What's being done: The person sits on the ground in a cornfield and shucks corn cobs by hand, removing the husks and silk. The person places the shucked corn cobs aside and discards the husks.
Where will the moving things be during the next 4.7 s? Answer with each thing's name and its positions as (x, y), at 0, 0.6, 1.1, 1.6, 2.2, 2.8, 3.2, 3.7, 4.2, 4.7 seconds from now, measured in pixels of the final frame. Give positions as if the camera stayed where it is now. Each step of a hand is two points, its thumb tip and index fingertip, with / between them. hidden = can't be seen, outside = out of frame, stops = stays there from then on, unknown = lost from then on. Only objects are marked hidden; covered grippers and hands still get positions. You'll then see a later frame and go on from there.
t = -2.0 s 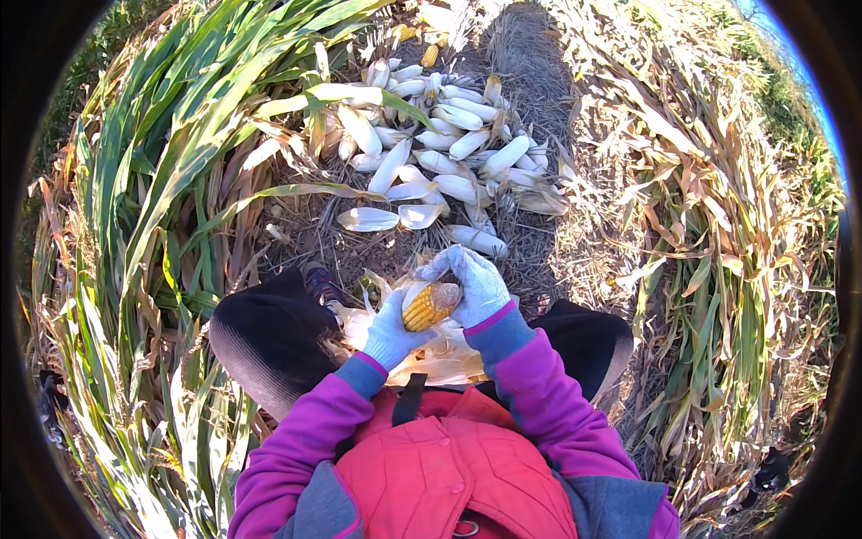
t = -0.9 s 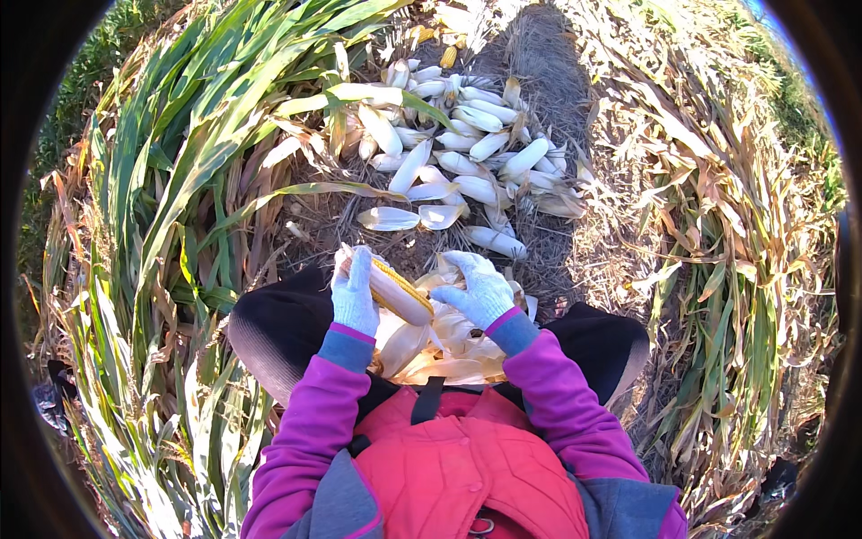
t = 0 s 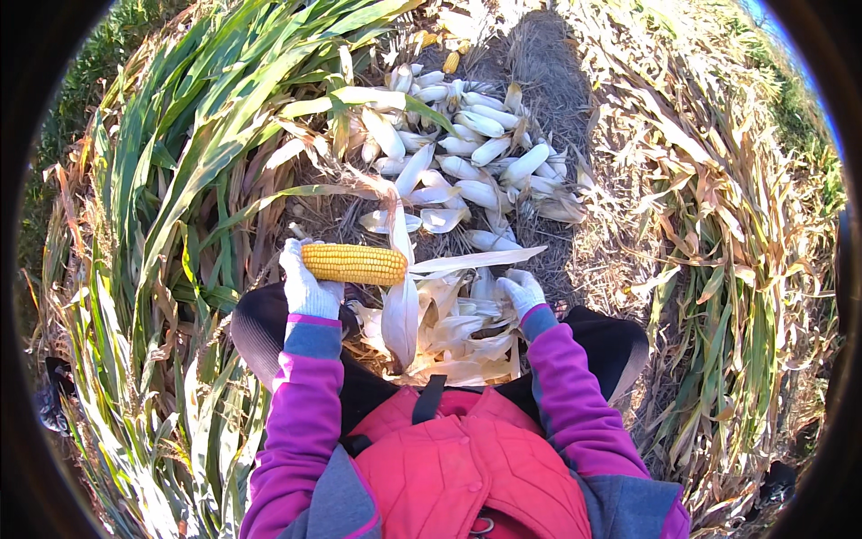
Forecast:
yellow corn cob: (350, 264) (413, 305) (431, 347) (388, 341) (421, 355) (375, 283) (435, 312) hidden hidden hidden
ear of corn with pale husk: (493, 243) (493, 243) (493, 243) (493, 243) (493, 243) (493, 243) (493, 243) (493, 243) (493, 243) (486, 188)
heap of loose corn husks: (447, 337) (447, 337) (447, 337) (447, 337) (447, 337) (447, 337) (447, 337) (447, 337) (445, 367) (462, 351)
left hand: (286, 244)/(305, 245) (354, 290)/(378, 284) (465, 333)/(452, 305) (403, 310)/(384, 279) (449, 348)/(443, 323) (352, 235)/(366, 233) (345, 179)/(352, 174) (376, 181)/(383, 181) (376, 199)/(385, 198) (389, 204)/(395, 210)
right hand: (495, 281)/(496, 275) (475, 242)/(472, 246) (466, 234)/(456, 239) (458, 307)/(459, 309) (458, 264)/(447, 272) (415, 327)/(413, 293) (428, 308)/(431, 321) (448, 149)/(451, 147) (451, 386)/(448, 367) (465, 256)/(468, 252)

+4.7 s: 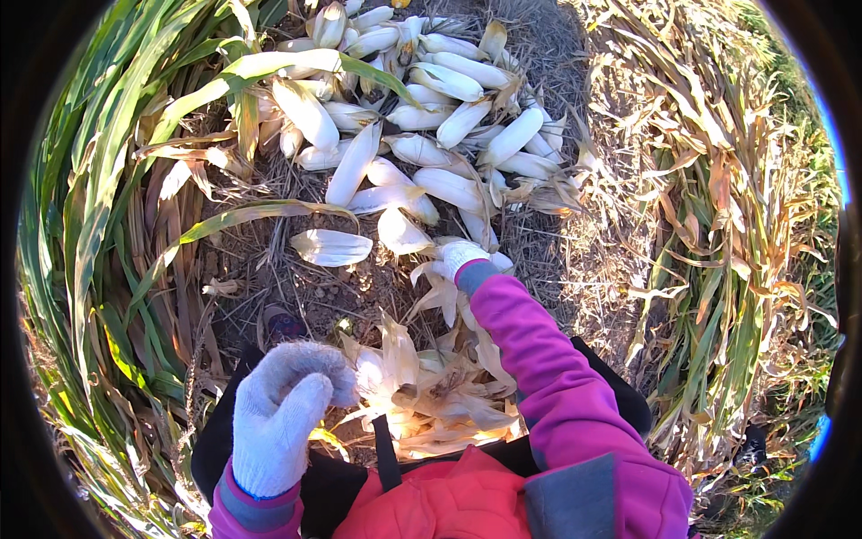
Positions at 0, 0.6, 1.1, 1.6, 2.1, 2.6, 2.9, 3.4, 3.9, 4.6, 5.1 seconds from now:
ear of corn with pale husk: (478, 256) (423, 248) (357, 378) (410, 419) (419, 449) (342, 418) (373, 441) (405, 444) (400, 452) (400, 428) (406, 424)
left hand: (318, 381)/(331, 367) (343, 373)/(352, 351) (375, 391)/(368, 324) (429, 423)/(391, 367) (422, 444)/(418, 401) (294, 383)/(309, 365) (356, 409)/(354, 382) (408, 420)/(400, 383) (367, 399)/(377, 378) (358, 412)/(363, 376) (363, 398)/(360, 380)
right hand: (435, 271)/(438, 260) (423, 279)/(423, 246) (399, 364)/(377, 319) (417, 421)/(418, 354) (421, 404)/(412, 403) (448, 407)/(442, 420) (432, 409)/(426, 376) (398, 403)/(401, 397) (421, 435)/(418, 434) (394, 453)/(390, 387) (398, 442)/(401, 383)

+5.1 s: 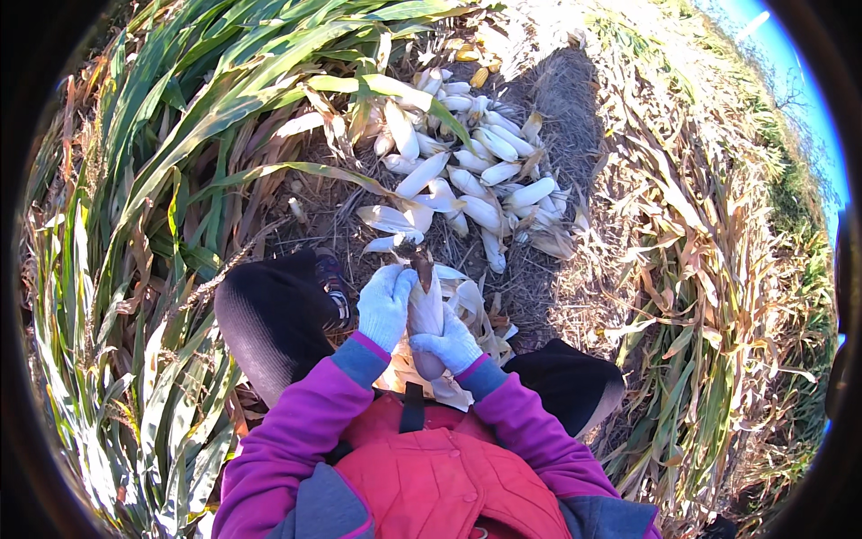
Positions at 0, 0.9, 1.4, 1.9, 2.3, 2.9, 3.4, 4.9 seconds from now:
ear of corn with pale husk: (426, 319) (441, 321) (475, 297) (554, 281) (534, 277) (505, 283) (465, 298) (458, 347)
left hand: (408, 275)/(405, 271) (414, 284)/(422, 283) (431, 308)/(442, 318) (393, 349)/(392, 359) (497, 326)/(501, 289) (433, 333)/(421, 304) (431, 270)/(450, 280) (469, 343)/(473, 307)
right hand: (410, 343)/(423, 305) (474, 301)/(432, 296) (489, 276)/(469, 276) (591, 271)/(568, 260) (542, 263)/(549, 254) (537, 262)/(531, 256) (448, 322)/(482, 284) (542, 240)/(540, 248)

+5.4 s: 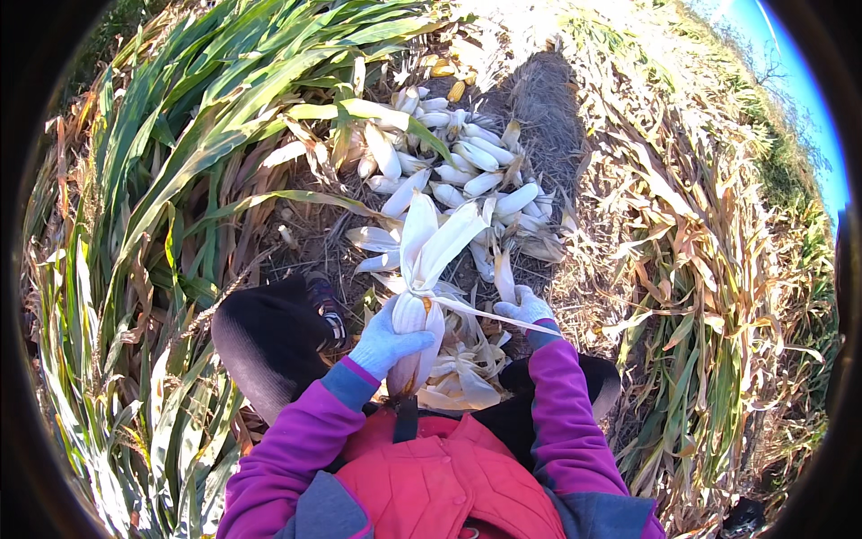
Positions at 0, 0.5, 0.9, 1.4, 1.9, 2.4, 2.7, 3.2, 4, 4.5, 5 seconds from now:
ear of corn with pale husk: (414, 344) (427, 356) (439, 356) (456, 345) (390, 291) (380, 300) (386, 322) (396, 344) (416, 355) (393, 367) (409, 361)
left hand: (433, 339)/(418, 298) (457, 363)/(445, 319) (460, 350)/(457, 328) (450, 311)/(469, 312) (345, 270)/(368, 265) (361, 272)/(382, 267) (371, 280)/(397, 279) (402, 309)/(417, 320) (431, 328)/(442, 337) (421, 337)/(418, 338) (431, 352)/(422, 331)
right hand: (504, 301)/(516, 288) (452, 282)/(440, 282) (489, 250)/(470, 261) (514, 225)/(502, 232) (504, 302)/(514, 297) (403, 346)/(402, 346) (454, 307)/(448, 305) (515, 296)/(517, 298) (490, 263)/(483, 266) (543, 240)/(536, 240) (424, 310)/(420, 291)

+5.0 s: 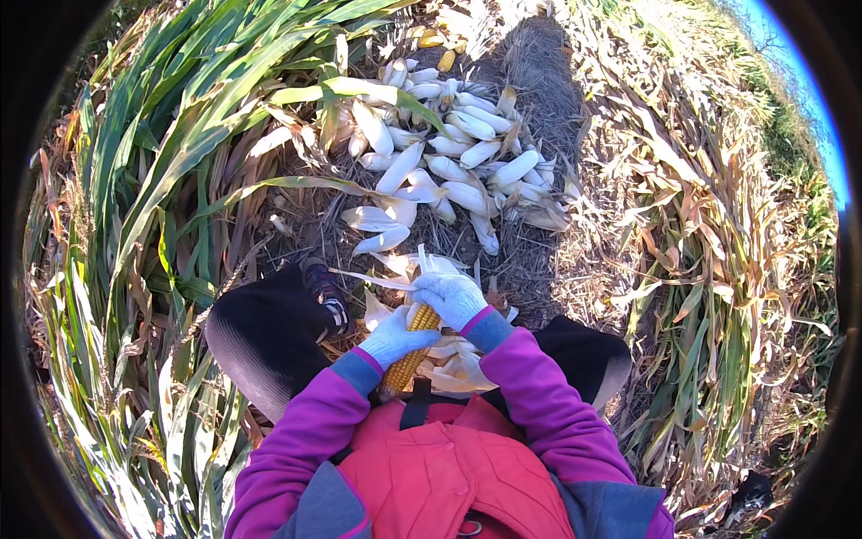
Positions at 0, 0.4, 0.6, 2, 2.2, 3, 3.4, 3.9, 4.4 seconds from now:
ear of corn with pale husk: (411, 346) (393, 308) (389, 299) (417, 352) (392, 356) (438, 297) (439, 322) (427, 292) (445, 278)
left hand: (433, 335)/(422, 313) (381, 283)/(399, 280) (370, 274)/(388, 269) (444, 344)/(429, 315) (413, 335)/(407, 315) (430, 322)/(415, 303) (436, 344)/(425, 335) (437, 345)/(424, 324) (407, 299)/(393, 282)
right hand: (422, 293)/(417, 274) (452, 279)/(442, 274) (406, 334)/(394, 316) (481, 208)/(473, 222) (566, 220)/(555, 229) (465, 250)/(436, 256) (449, 264)/(428, 269) (422, 296)/(416, 287) (443, 265)/(439, 276)

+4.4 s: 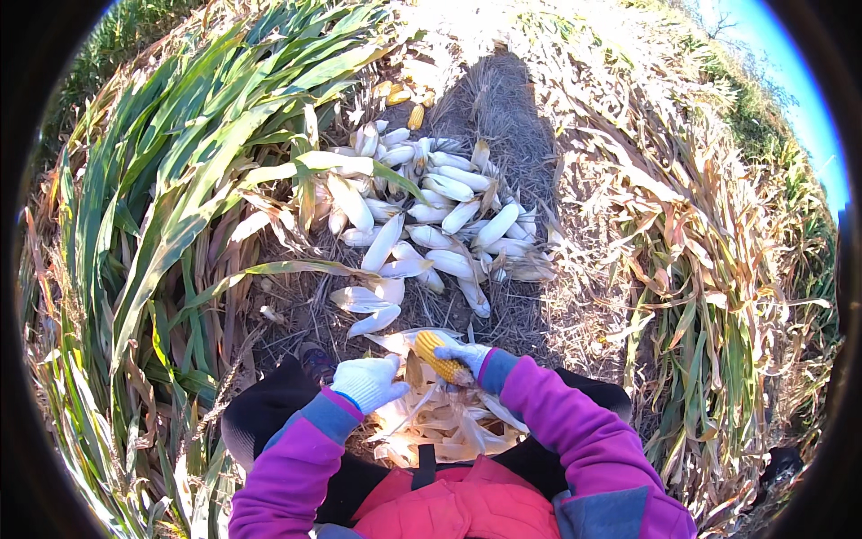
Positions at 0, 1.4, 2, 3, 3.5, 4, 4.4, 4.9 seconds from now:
ear of corn with pale husk: (473, 294) (473, 294) (473, 294) (473, 294) (473, 294) (470, 298) (464, 313) (433, 343)
heap of loose corn husks: (438, 408) (438, 408) (422, 414) (468, 438) (463, 425) stops
left hand: (408, 387)/(391, 370) (412, 408)/(418, 381) (393, 339)/(392, 314) (424, 342)/(424, 319) (432, 383)/(429, 357) (427, 384)/(435, 355) (432, 387)/(434, 355) (433, 363)/(422, 334)
right hand: (438, 346)/(435, 354) (476, 372)/(486, 332) (406, 361)/(421, 324) (516, 417)/(518, 419) (466, 383)/(469, 374) (462, 317)/(478, 308) (453, 320)/(469, 322) (452, 369)/(420, 353)

